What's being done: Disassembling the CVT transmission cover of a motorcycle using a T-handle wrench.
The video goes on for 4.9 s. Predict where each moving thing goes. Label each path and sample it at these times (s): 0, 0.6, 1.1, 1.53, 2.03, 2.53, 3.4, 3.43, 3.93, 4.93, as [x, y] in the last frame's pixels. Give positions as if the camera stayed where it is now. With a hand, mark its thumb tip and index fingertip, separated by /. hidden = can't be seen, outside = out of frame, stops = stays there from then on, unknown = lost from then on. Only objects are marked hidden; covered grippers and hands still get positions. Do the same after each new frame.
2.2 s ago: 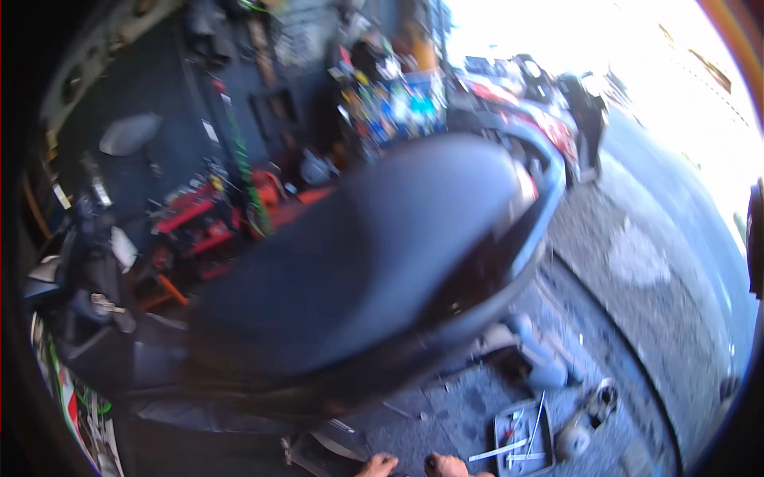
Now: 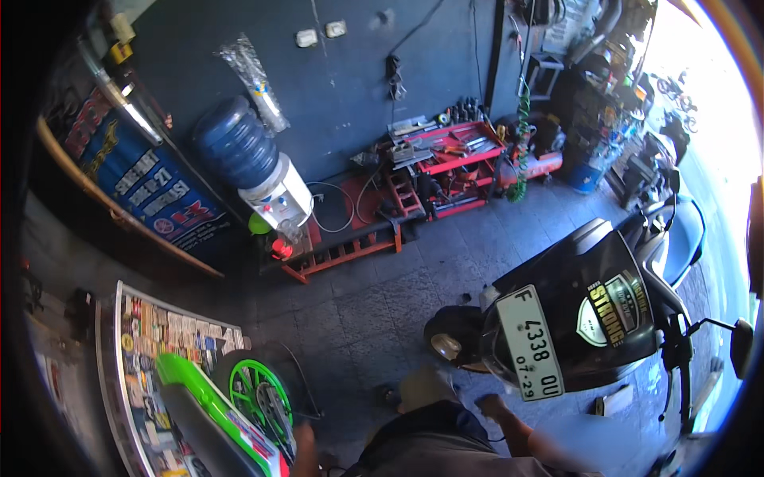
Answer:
cordless impact wrench: [368, 156] [368, 156] [368, 156] [368, 156] [368, 156] [367, 162] [363, 155] [364, 155] [372, 133] [401, 210]
left hand: [307, 419]/[305, 423] [315, 323]/[316, 329] [302, 254]/[302, 258] [341, 175]/[341, 180] [375, 176]/[373, 165] [365, 174]/[360, 160] [351, 152]/[345, 157] [352, 152]/[345, 157] [359, 141]/[354, 133] [386, 221]/[397, 203]
right hand: [475, 407]/[482, 408] [464, 281]/[469, 286] [459, 309]/[460, 317] [436, 286]/[436, 294] [431, 320]/[430, 328] [394, 353]/[391, 360] [409, 374]/[406, 379] [411, 371]/[408, 376] [406, 345]/[404, 351] [424, 377]/[430, 380]

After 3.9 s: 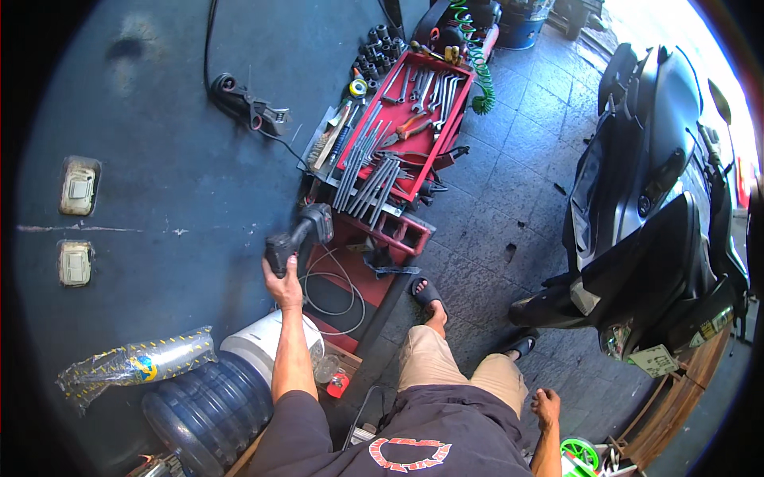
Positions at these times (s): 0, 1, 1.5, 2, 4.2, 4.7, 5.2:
cordless impact wrench: [300, 234] [478, 342] [561, 376] hidden [672, 362] [702, 308] [715, 261]
dark blue rag: [387, 266] [387, 266] [387, 266] [403, 271] [639, 328] [640, 327] [652, 268]
left hand: [294, 256]/[273, 248] [458, 352]/[452, 325] [547, 377]/[556, 344] [384, 270]/[379, 262] [659, 266]/[648, 274] [652, 315]/[646, 322] [662, 255]/[655, 265]
right hand: [539, 390]/[537, 390] [561, 388]/[563, 382] [542, 385]/[539, 370] [552, 399]/[557, 387] [661, 348]/[660, 352] [695, 311]/[694, 315] [708, 268]/[707, 271]

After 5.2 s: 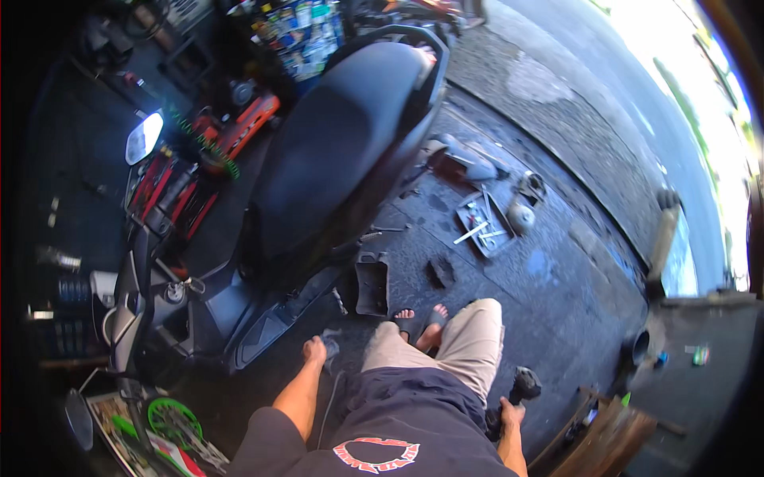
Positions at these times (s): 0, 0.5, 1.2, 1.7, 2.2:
cordless impact wrench: [519, 392] [561, 323] [531, 251] [486, 226] [522, 277]
dark blue rag: [330, 349] [293, 322] hidden hidden [334, 313]
low wooden stool: [456, 334] [456, 334] [466, 315] [464, 323] [463, 329]
left hand: [315, 335]/[315, 345] [287, 301]/[296, 307] [440, 316]/[438, 319] [464, 356]/[462, 356] [452, 305]/[446, 310]
right hand: [502, 398]/[505, 400] [563, 333]/[568, 333] [517, 261]/[520, 261] [462, 220]/[467, 229] [534, 293]/[543, 299]

